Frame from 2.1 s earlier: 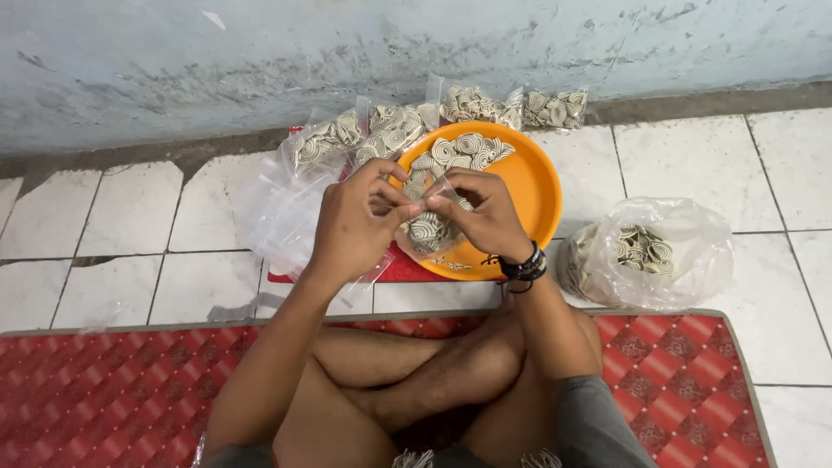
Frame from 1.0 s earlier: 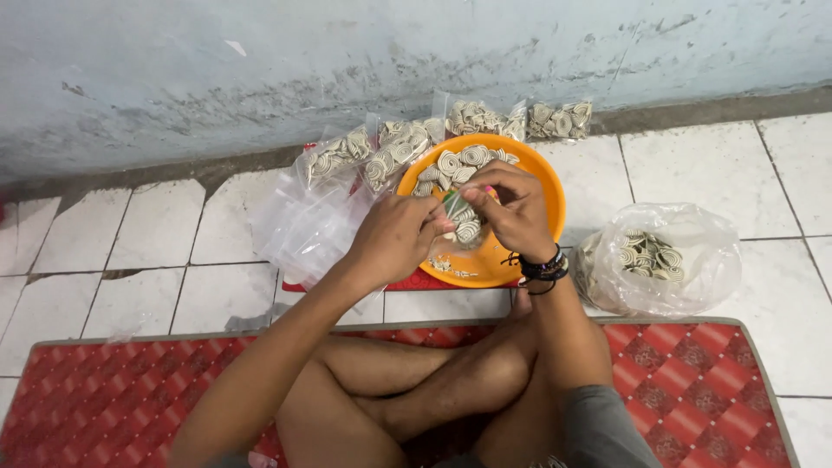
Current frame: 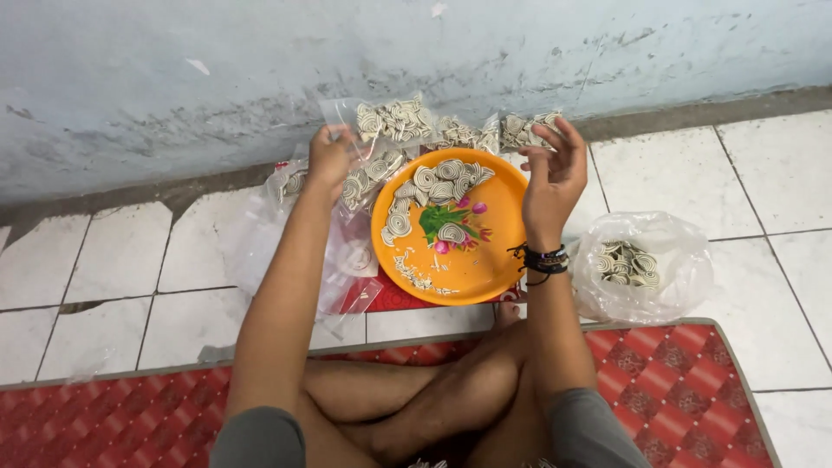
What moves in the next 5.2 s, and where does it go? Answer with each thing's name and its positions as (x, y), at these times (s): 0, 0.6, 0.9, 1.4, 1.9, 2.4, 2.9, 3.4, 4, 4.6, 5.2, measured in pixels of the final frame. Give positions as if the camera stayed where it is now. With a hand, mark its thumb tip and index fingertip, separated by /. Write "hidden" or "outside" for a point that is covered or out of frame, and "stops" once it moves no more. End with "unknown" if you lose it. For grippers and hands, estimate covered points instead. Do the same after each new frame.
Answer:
clear bag filled with spiral crackers: (387, 122) (399, 140) (410, 143) (424, 153) stops
clear zip bag: hidden hidden hidden hidden (346, 291) (346, 291) (340, 292) (321, 268) (353, 214) (378, 203) (390, 215)
left hand: (341, 129)/(342, 124) (370, 156)/(363, 160) (366, 161)/(362, 153) (377, 165)/(359, 158) (372, 180)/(363, 165) (366, 317)/(343, 278) (338, 294)/(342, 285) (285, 267)/(284, 270) (318, 251)/(268, 229) (410, 224)/(362, 159) (413, 239)/(387, 168)
right hand: (536, 151)/(558, 119) (525, 144)/(533, 124) (516, 147)/(524, 129) (512, 151)/(520, 132) (469, 170)/(475, 154) (422, 210)/(415, 195) (398, 228)/(391, 219) (391, 243)/(381, 213) (398, 215)/(399, 194) (408, 216)/(405, 197) (418, 217)/(415, 205)

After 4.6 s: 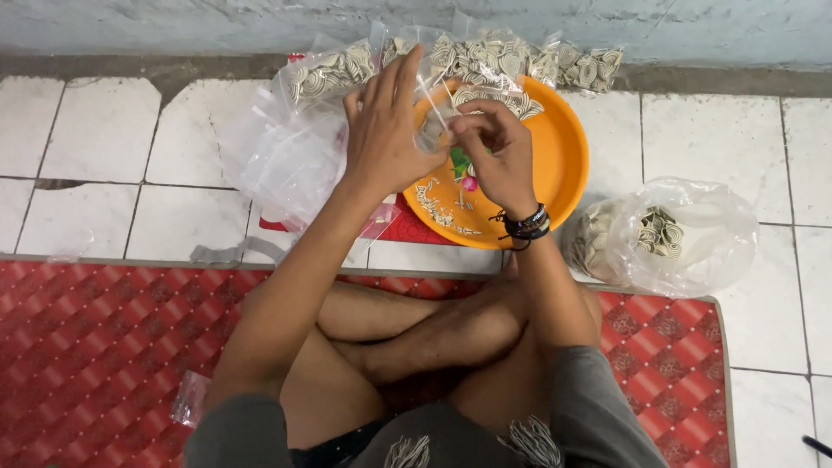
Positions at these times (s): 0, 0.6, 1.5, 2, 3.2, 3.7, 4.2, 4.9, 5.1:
clear zip bag: (422, 110) (436, 127) (455, 136) (471, 119) (483, 111) (476, 109) (479, 118) (472, 108) (472, 109)
left hand: (454, 143)/(416, 48) (457, 161)/(450, 66) (439, 149)/(447, 94) (411, 130)/(389, 81) (411, 109)/(409, 95) (405, 101)/(398, 88) (401, 111)/(409, 102) (401, 110)/(393, 99) (408, 115)/(394, 99)
right hand: (459, 132)/(461, 108) (470, 136)/(469, 120) (465, 153)/(473, 132) (504, 133)/(507, 115) (517, 121)/(511, 110) (511, 120)/(506, 110) (508, 130)/(506, 113) (498, 123)/(501, 107) (493, 123)/(496, 107)

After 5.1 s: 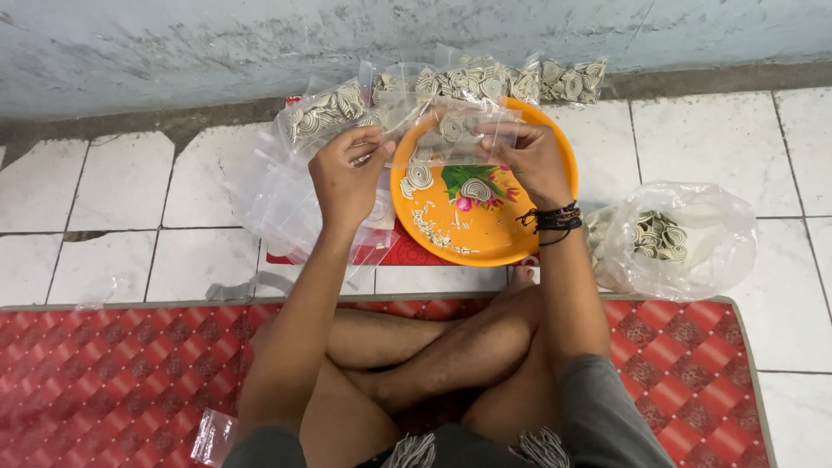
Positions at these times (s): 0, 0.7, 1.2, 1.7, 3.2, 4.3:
clear zip bag: (455, 134) (449, 134) (448, 130) (450, 141) (449, 146) (437, 152)
left hand: (394, 147)/(379, 133) (392, 147)/(385, 143) (365, 148)/(363, 131) (386, 146)/(379, 136) (382, 156)/(379, 151) (366, 158)/(369, 160)
right hand: (476, 145)/(479, 129) (468, 151)/(472, 133) (489, 138)/(490, 126) (479, 150)/(478, 137) (478, 152)/(477, 141) (463, 172)/(470, 149)

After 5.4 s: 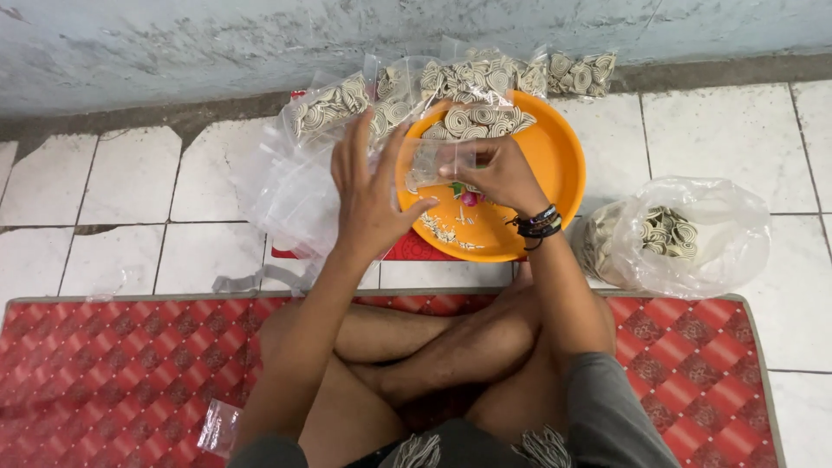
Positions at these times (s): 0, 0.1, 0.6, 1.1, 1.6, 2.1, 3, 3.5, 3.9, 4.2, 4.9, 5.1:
clear zip bag: (432, 162) (424, 165) (397, 175) (401, 183) (401, 185) (399, 183) (402, 184) (401, 185) (400, 184) (398, 183) (392, 185) (392, 185)
round spiral cracker: hidden hidden (481, 185) (461, 173) (428, 172) (422, 176) hidden hidden hidden hidden hidden hidden
round spiral cracker: hidden hidden hidden hidden hidden hidden (432, 136) (432, 136) (432, 136) (434, 155) (423, 179) hidden
left hand: (435, 195)/(405, 122) (454, 201)/(437, 138) (420, 182)/(386, 144) (433, 203)/(399, 164) (429, 202)/(401, 166) (420, 197)/(388, 163) (421, 196)/(391, 164) (422, 196)/(391, 163) (422, 197)/(390, 163) (421, 195)/(390, 163) (415, 196)/(377, 166) (417, 196)/(378, 166)
right hand: (445, 175)/(446, 158) (441, 182)/(437, 163) (479, 191)/(492, 164) (470, 179)/(465, 156) (432, 177)/(429, 161) (445, 197)/(428, 183) (445, 204)/(433, 191) (435, 214)/(426, 188) (451, 187)/(443, 175) (454, 154)/(450, 144) (441, 201)/(427, 176) (435, 211)/(421, 186)

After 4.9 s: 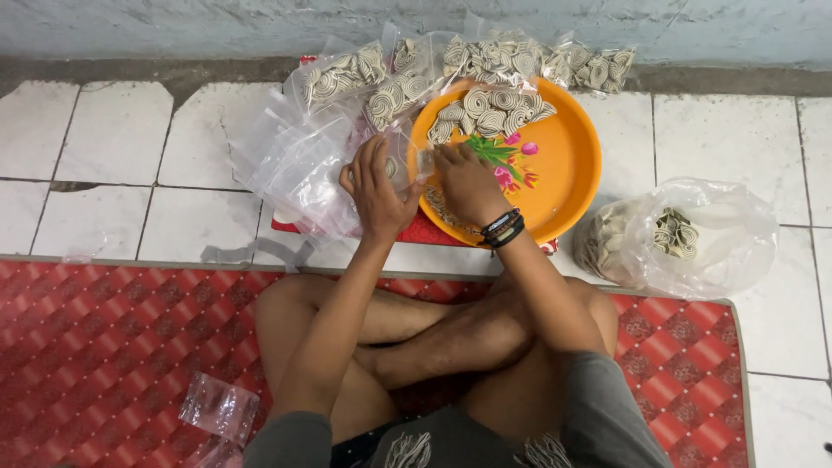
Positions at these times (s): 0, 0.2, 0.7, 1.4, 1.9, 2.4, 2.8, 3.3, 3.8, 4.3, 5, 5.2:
right hand: (449, 182)/(436, 155) (441, 193)/(428, 166) (445, 189)/(437, 159) (455, 183)/(445, 177) (473, 183)/(472, 181) (447, 198)/(448, 198) (440, 209)/(442, 200) (465, 177)/(466, 168) (445, 152)/(444, 137) (471, 140)/(477, 124) (460, 173)/(448, 134) (458, 173)/(446, 144)

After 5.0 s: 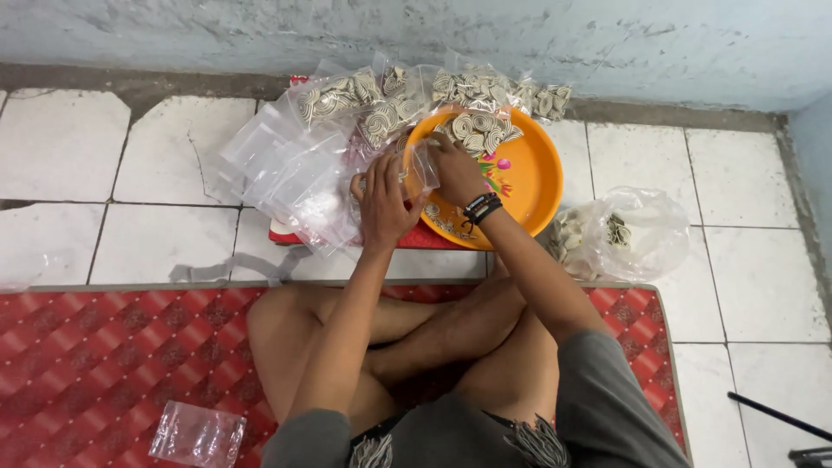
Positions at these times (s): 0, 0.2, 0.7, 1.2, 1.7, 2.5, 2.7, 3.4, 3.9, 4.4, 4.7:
clear zip bag: (413, 170) (412, 172) (410, 178) (415, 175) (420, 177) (419, 172) (420, 172) (421, 170) (425, 186) stops
spiral cracker piece: hidden hidden hidden (503, 188) (502, 191) (492, 194) (492, 194) (491, 192) (491, 191) (461, 180) (451, 190)
left hand: (430, 188)/(401, 157) (428, 190)/(399, 159) (429, 188)/(400, 158) (431, 186)/(407, 155) (425, 189)/(411, 162) (425, 186)/(413, 156) (424, 185)/(412, 156) (423, 185)/(412, 157) (434, 202)/(423, 169) (444, 210)/(427, 170) (441, 207)/(426, 168)
right hand: (440, 184)/(430, 150) (440, 183)/(429, 158) (450, 199)/(445, 187) (507, 194)/(504, 181) (505, 197)/(505, 188) (501, 202)/(506, 193) (502, 203)/(504, 194) (501, 202)/(509, 196) (502, 199)/(509, 186) (466, 188)/(470, 181) (449, 192)/(452, 187)

